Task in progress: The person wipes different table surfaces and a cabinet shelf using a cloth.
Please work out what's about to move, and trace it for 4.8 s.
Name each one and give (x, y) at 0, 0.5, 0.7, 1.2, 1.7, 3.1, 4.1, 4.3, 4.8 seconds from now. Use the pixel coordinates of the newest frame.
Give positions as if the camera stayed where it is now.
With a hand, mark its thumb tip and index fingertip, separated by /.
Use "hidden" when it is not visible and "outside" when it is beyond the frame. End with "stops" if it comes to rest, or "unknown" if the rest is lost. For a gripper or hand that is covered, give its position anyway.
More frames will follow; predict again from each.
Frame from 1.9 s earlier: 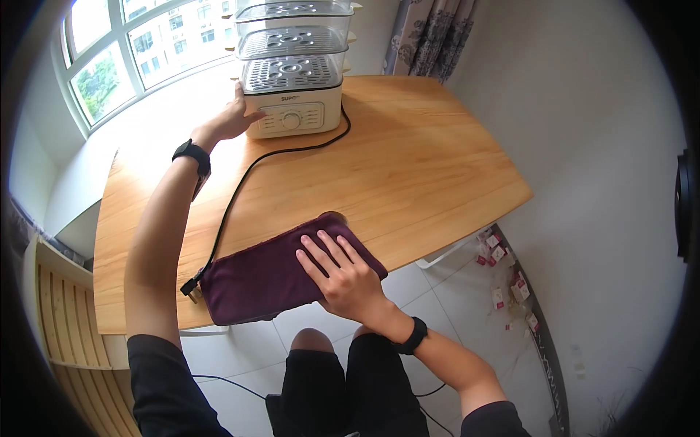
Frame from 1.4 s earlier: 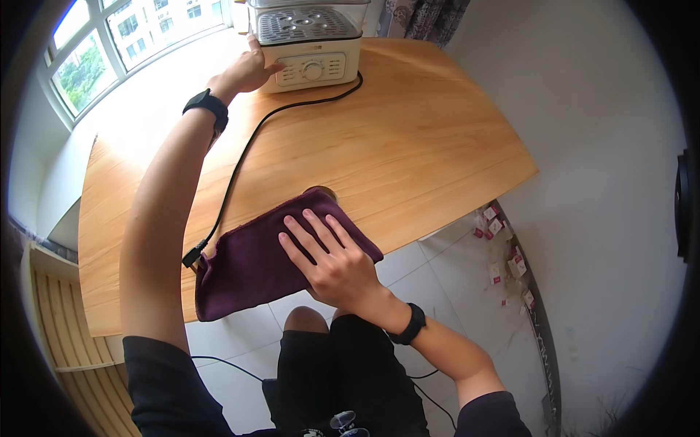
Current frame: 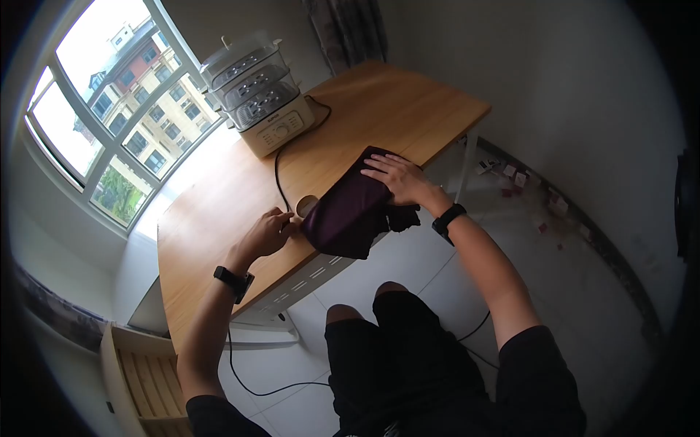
purple cloth: (355, 208) (384, 183) (386, 175) (392, 168) (389, 174) (269, 258) (281, 235) stops
black power plug with cord: (293, 221) (338, 156) (368, 126) (382, 97) stops
left hand: (295, 225)/(296, 222) (341, 149)/(337, 153) (368, 121)/(367, 129) (390, 102)/(385, 98) (392, 129)/(387, 112) (247, 272)/(235, 255) (268, 229)/(255, 214) stops
right hand: (381, 198)/(363, 172) (407, 168)/(395, 145) (413, 165)/(398, 144) (415, 163)/(399, 142) (415, 162)/(399, 141) (259, 252)/(254, 234) (275, 210)/(277, 201) (276, 209)/(279, 201) (281, 205)/(278, 199)

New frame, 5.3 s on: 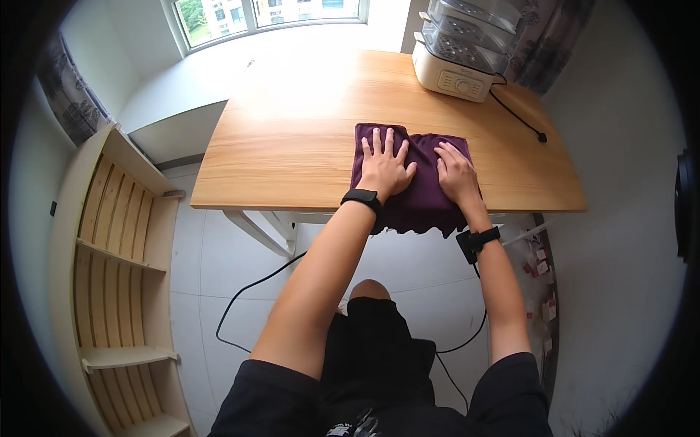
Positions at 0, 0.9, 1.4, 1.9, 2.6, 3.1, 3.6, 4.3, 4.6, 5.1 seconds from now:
purple cloth: (413, 177) (375, 186) (253, 193) (256, 179) (332, 193) (375, 181) (374, 161) (344, 158) (283, 160) (262, 179)
left hand: (414, 165)/(403, 139) (363, 186)/(355, 158) (235, 183)/(225, 162) (235, 158)/(222, 143) (316, 189)/(301, 164) (372, 166)/(354, 142) (370, 129)/(351, 113) (322, 135)/(309, 117) (264, 144)/(251, 129) (249, 172)/(235, 155)
right hand: (441, 160)/(438, 150) (389, 177)/(399, 155) (253, 188)/(260, 161) (254, 162)/(260, 141) (344, 184)/(347, 160) (384, 163)/(386, 144) unknown

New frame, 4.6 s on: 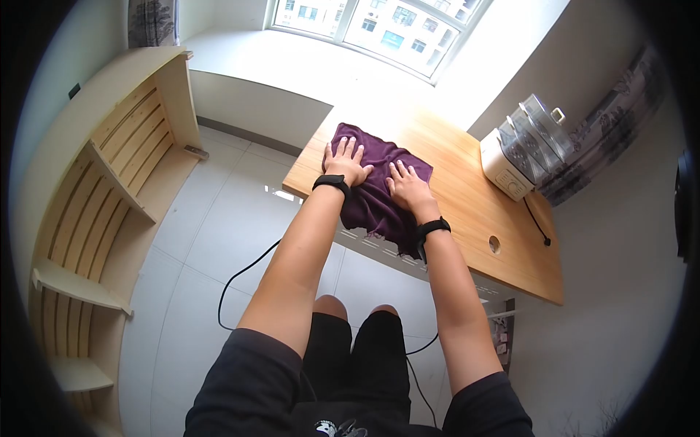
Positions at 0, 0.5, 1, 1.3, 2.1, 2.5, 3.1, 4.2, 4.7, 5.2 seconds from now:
purple cloth: (377, 188) (361, 197) (410, 227) (464, 248) (472, 252) (416, 226) (362, 197) (482, 256) (452, 245) (353, 194)
left hand: (371, 167)/(359, 146) (355, 185)/(341, 162) (389, 241)/(389, 205) (437, 257)/(460, 230) (455, 265)/(474, 238) (389, 236)/(409, 203) (321, 208)/(337, 166) (494, 270)/(487, 240) (440, 261)/(448, 227) (321, 205)/(340, 166)
right hand: (387, 180)/(392, 164) (363, 203)/(367, 184) (421, 227)/(423, 209) (475, 245)/(478, 230) (482, 246)/(487, 234) (428, 230)/(436, 213) (361, 221)/(373, 191) (492, 247)/(493, 237) (452, 268)/(467, 239) (356, 218)/(359, 185)

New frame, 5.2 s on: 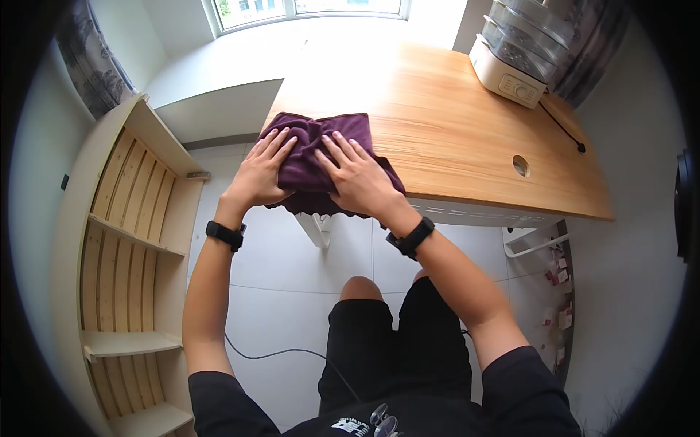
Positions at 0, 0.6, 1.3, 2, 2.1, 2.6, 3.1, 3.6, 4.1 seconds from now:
purple cloth: (319, 162) (357, 171) (491, 183) (482, 185) (479, 182) (478, 173) (486, 161) (464, 134) (450, 102)
left hand: (291, 187)/(294, 138) (321, 203)/(324, 149) (488, 176)/(472, 145) (481, 186)/(469, 158) (480, 179)/(467, 154) (485, 162)/(465, 131) (480, 178)/(475, 150) (450, 125)/(437, 103) (434, 96)/(429, 80)
right hand: (332, 187)/(320, 151) (355, 189)/(353, 160) unknown

